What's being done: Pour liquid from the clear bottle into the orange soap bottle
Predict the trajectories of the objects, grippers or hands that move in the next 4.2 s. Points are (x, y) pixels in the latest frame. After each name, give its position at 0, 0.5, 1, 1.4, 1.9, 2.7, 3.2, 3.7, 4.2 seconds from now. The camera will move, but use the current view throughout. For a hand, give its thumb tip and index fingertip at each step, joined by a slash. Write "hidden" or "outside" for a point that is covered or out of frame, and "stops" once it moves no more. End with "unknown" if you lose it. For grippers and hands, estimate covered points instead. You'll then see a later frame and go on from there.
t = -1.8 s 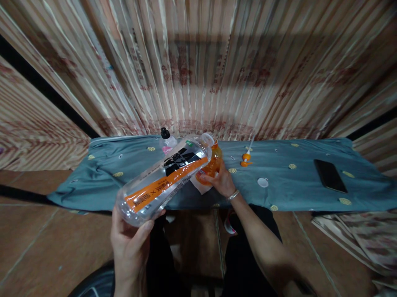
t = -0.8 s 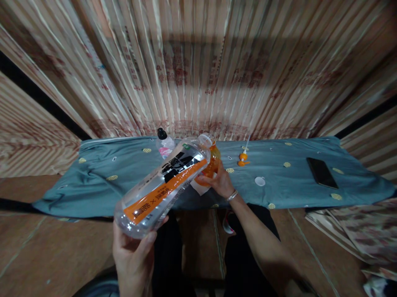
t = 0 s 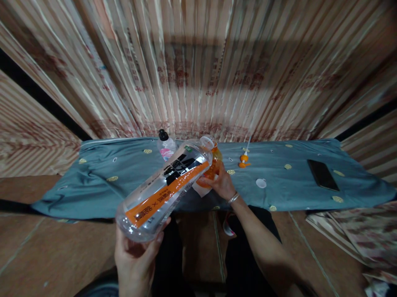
left hand: (163, 228)/(133, 204) (162, 230)/(132, 207) (162, 229)/(132, 207) (163, 231)/(133, 208) (167, 229)/(136, 210) stops

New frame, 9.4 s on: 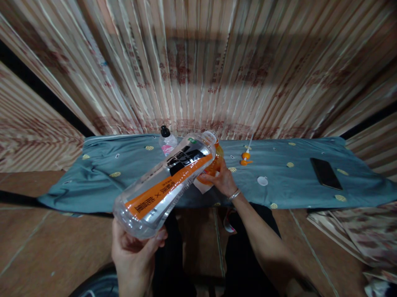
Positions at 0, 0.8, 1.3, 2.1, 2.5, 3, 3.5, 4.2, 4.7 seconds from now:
left hand: (164, 228)/(134, 205) (166, 229)/(137, 211) (166, 231)/(134, 212) (167, 232)/(133, 210) (168, 231)/(133, 209) (168, 231)/(134, 210) (168, 226)/(137, 204) (164, 221)/(139, 203) (157, 214)/(138, 196)

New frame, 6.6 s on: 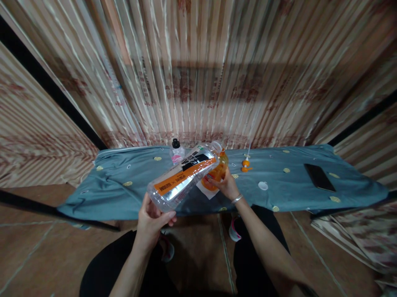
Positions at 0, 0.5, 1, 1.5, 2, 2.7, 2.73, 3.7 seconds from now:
left hand: (177, 210)/(163, 194) (173, 210)/(157, 185) (171, 210)/(156, 182) (172, 211)/(158, 184) (172, 212)/(157, 184) (171, 212)/(155, 184) stops

